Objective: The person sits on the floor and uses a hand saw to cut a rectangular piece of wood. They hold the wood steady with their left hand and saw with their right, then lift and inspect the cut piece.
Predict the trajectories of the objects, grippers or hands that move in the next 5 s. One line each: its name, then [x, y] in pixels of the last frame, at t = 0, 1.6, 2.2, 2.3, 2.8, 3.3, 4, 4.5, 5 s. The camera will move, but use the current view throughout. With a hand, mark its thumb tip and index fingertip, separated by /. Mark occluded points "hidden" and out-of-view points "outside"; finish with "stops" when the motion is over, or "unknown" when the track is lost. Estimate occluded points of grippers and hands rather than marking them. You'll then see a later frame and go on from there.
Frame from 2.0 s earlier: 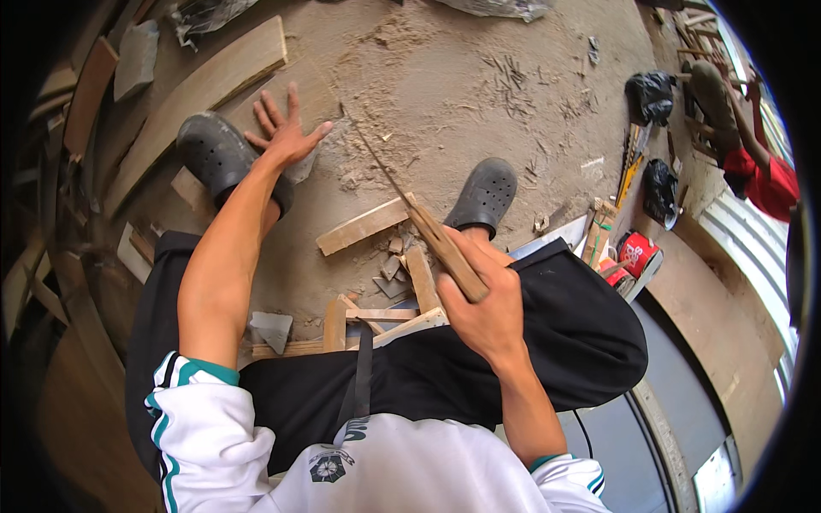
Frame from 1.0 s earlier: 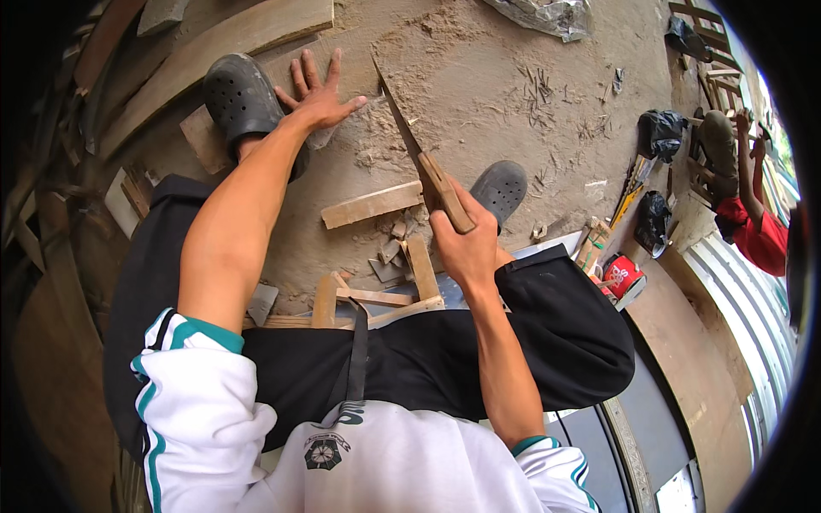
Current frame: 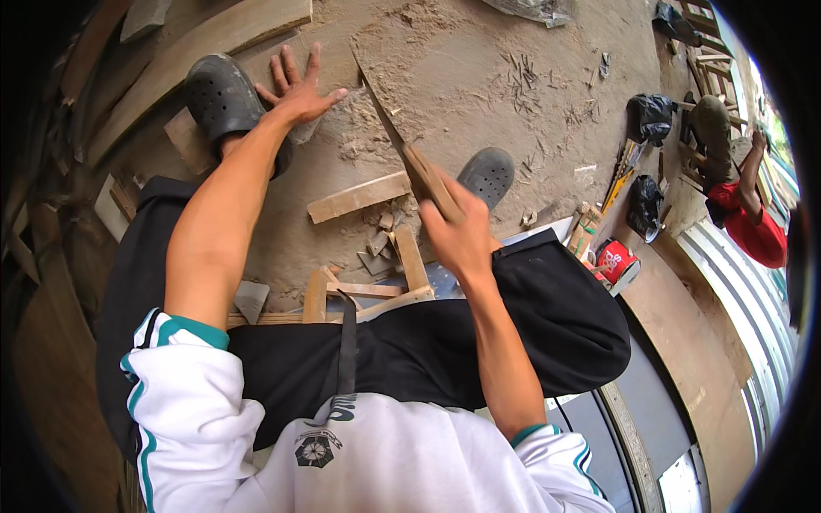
hand saw with wooden handle: [405, 147] [405, 148] [425, 210] [419, 201] [400, 176] [397, 184] [402, 170] [423, 195] [402, 152]
right hand: [429, 209]/[429, 174] [438, 228]/[437, 187] [434, 252]/[440, 207] [424, 237]/[431, 192] [413, 239]/[422, 191] [403, 241]/[415, 194] [416, 234]/[422, 183] [438, 243]/[439, 198] [423, 228]/[428, 182]

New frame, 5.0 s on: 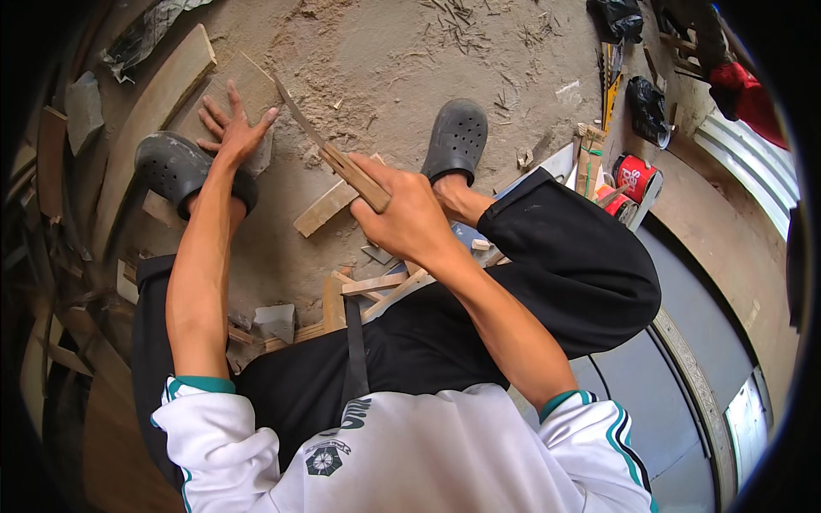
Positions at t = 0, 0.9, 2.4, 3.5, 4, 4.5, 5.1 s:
hand saw with wooden handle: [330, 154] [355, 183] [359, 181] [365, 185] [373, 188] [350, 165] [357, 176]
right hand: [380, 220]/[370, 171] [390, 234]/[376, 181] [392, 237]/[384, 187] [400, 232]/[392, 186] [405, 237]/[399, 190] [392, 223]/[381, 179] [393, 221]/[383, 175]

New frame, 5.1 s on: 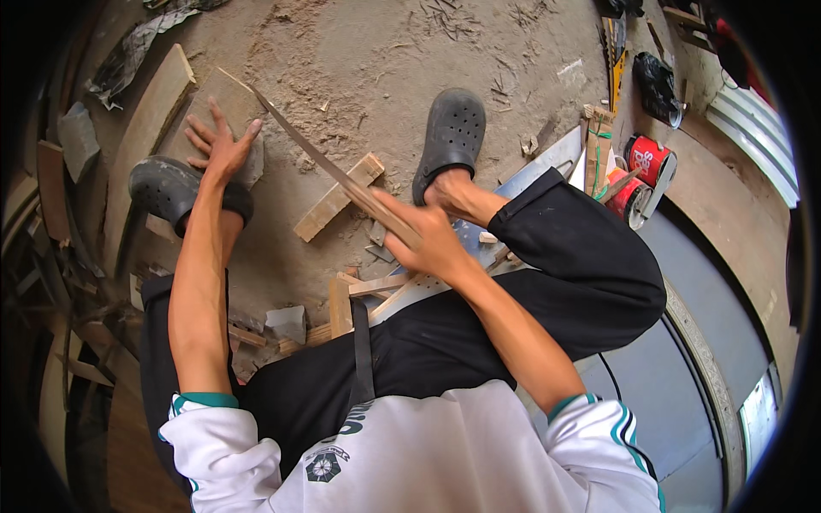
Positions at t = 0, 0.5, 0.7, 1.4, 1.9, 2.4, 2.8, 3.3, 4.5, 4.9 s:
hand saw with wooden handle: [344, 182] [320, 174] [319, 178] [306, 185] [314, 182] [339, 202] [307, 175] [343, 199] [340, 198] [350, 205]
right hand: [386, 225]/[371, 179] [361, 238]/[351, 186] [357, 247]/[351, 193] [348, 249]/[336, 197] [351, 241]/[342, 192] [366, 250]/[350, 192] [345, 228]/[328, 178] [368, 250]/[358, 193] [378, 246]/[366, 193] [384, 253]/[370, 200]

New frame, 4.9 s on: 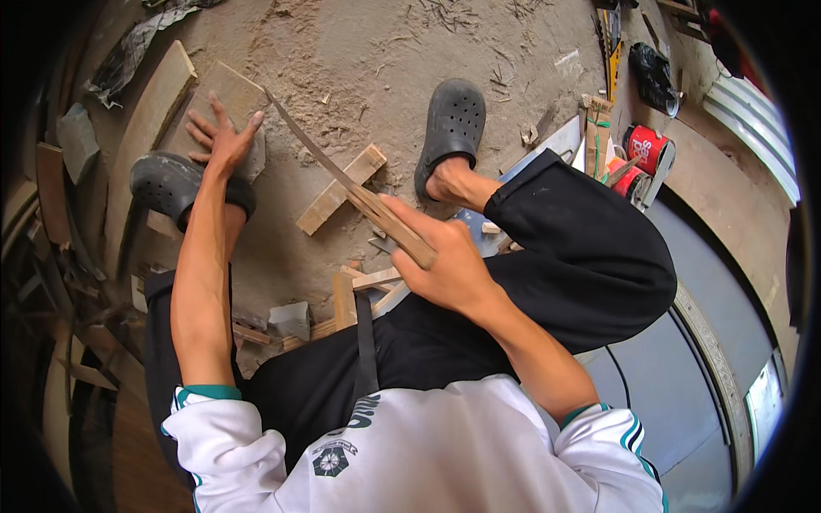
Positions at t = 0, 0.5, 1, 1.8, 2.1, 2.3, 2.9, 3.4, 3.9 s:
hand saw with wooden handle: [354, 191] [341, 170] [327, 167] [368, 177] [354, 160] [334, 138] [348, 163] [340, 174] [545, 224]
right hand: [389, 238]/[374, 186] [386, 226]/[373, 178] [373, 215]/[359, 166] [398, 216]/[387, 169] [392, 206]/[380, 165] [381, 188]/[368, 148] [375, 197]/[366, 155] [370, 219]/[364, 174] [565, 275]/[566, 217]

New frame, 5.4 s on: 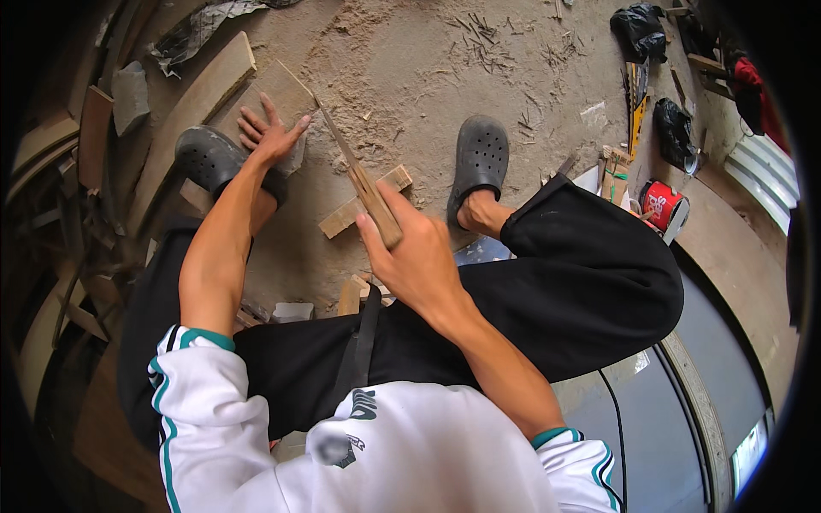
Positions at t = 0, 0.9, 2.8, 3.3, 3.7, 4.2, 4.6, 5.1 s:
hand saw with wooden handle: [357, 172] [364, 157] [369, 168] [340, 154] [346, 175] [354, 174] [350, 171] [371, 184]
right hand: [368, 223]/[385, 185] [381, 196]/[389, 172] [402, 226]/[397, 179] [357, 219]/[359, 171] [367, 227]/[361, 180] [371, 219]/[370, 172] [372, 226]/[368, 179] [393, 235]/[390, 186]

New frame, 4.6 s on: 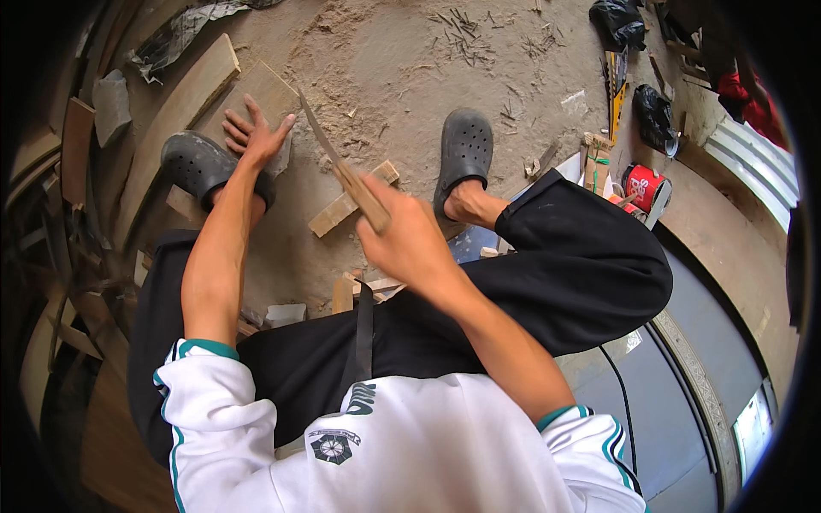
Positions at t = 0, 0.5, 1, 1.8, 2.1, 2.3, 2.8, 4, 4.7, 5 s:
hand saw with wooden handle: [344, 169] [366, 180] [351, 160] [352, 157] [345, 155] [362, 176] [420, 166] [364, 184] [362, 180] [354, 176]
right hand: [368, 221]/[361, 176] [391, 229]/[384, 182] [380, 212]/[372, 166] [382, 208]/[374, 166] [368, 200]/[362, 164] [386, 222]/[378, 177] [450, 220]/[448, 169] [386, 242]/[383, 194] [384, 235]/[382, 183] [378, 229]/[368, 192]

